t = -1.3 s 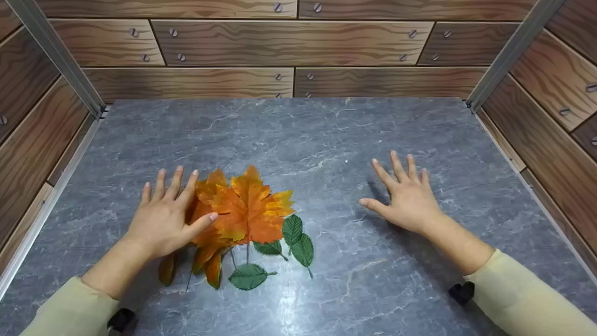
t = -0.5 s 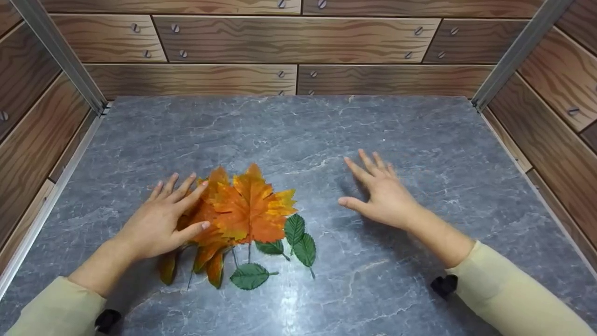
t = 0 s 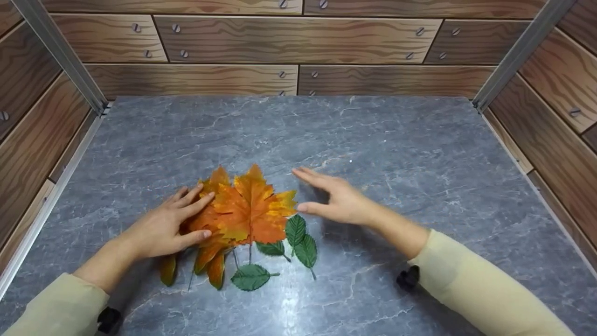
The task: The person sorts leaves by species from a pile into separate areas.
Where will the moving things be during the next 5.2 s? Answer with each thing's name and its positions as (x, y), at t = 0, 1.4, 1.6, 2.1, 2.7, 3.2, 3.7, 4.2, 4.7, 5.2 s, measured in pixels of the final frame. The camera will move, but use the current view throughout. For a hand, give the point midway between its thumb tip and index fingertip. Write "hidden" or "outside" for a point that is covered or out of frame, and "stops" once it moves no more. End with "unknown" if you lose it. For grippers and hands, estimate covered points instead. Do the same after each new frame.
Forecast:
orange maple leaf: (252, 206) (250, 207) (250, 204) (245, 194) (258, 165) (323, 125) (356, 128) (366, 136) (373, 135) (379, 136)
right hand: (304, 192) (274, 205) (275, 200) (273, 186) (284, 149) (341, 116) (379, 123) (395, 135) (400, 136) (409, 136)

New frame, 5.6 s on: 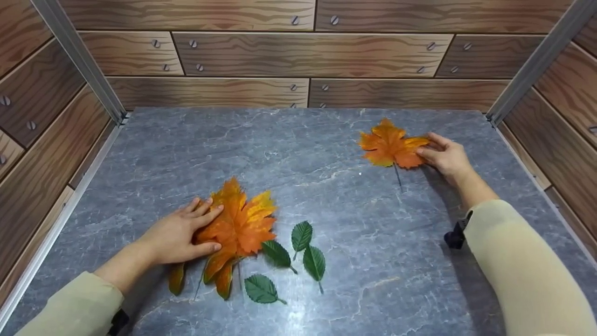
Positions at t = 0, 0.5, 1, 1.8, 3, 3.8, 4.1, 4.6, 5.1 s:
orange maple leaf: (237, 224) (237, 224) (237, 224) (237, 224) (237, 223) (237, 223) (239, 221) (240, 210) (241, 203)
left hand: (233, 228) (234, 228) (234, 228) (234, 228) (225, 217) (230, 223) (233, 219) (233, 209) (237, 207)
right hand: (427, 148) (429, 148) (408, 163) (394, 177) unknown

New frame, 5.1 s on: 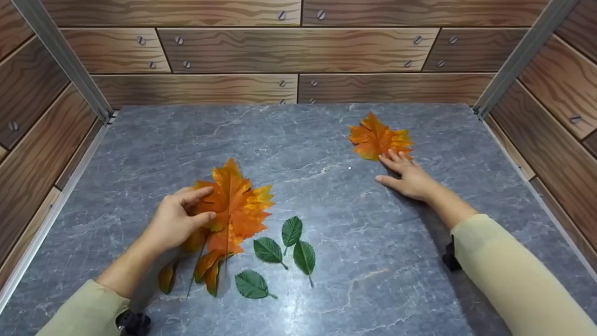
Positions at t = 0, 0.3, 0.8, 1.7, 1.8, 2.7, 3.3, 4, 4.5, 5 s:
orange maple leaf: (230, 200) (231, 190) (249, 150) (322, 147) (321, 148) (317, 145) stops
left hand: (227, 204) (230, 193) (259, 153) (318, 144) (315, 146) (311, 149) (312, 149) (300, 150) (276, 145) (240, 163)

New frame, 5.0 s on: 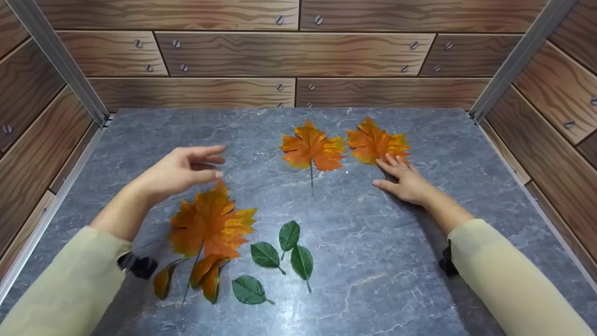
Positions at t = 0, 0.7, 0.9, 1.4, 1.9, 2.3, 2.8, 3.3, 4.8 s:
orange maple leaf: (211, 224) (211, 224) (211, 224) (212, 221) (212, 219) (211, 219) (210, 220) (206, 215) (230, 120)
left hand: (237, 167) (199, 207) (201, 212) (209, 217) (212, 216) (208, 215) (208, 223) (202, 206) (230, 132)

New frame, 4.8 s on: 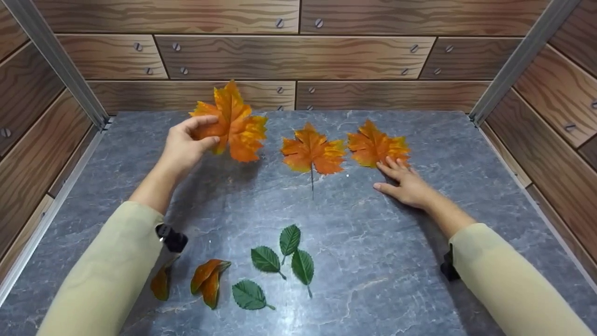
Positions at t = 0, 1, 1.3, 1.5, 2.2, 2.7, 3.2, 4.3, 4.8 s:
orange maple leaf: (230, 124) (242, 142) (243, 145) (242, 146) (241, 148) (235, 151) stops
left hand: (230, 135) (242, 148) (242, 149) (241, 151) (239, 154) (230, 157) (211, 167) (173, 261) (181, 273)

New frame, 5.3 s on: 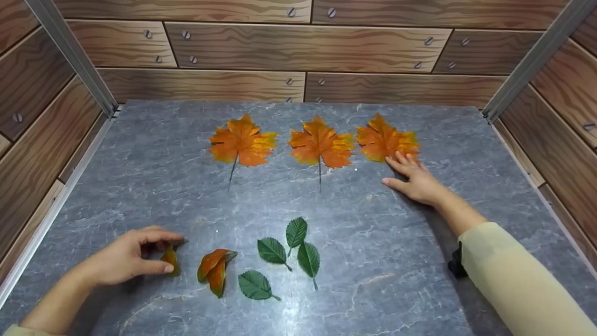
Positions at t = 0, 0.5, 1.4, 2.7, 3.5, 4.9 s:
small orange-green leaf: (171, 260) (189, 214) (201, 197) stops
left hand: (192, 253) (208, 212) (220, 196) (217, 200) (229, 263) (233, 263)

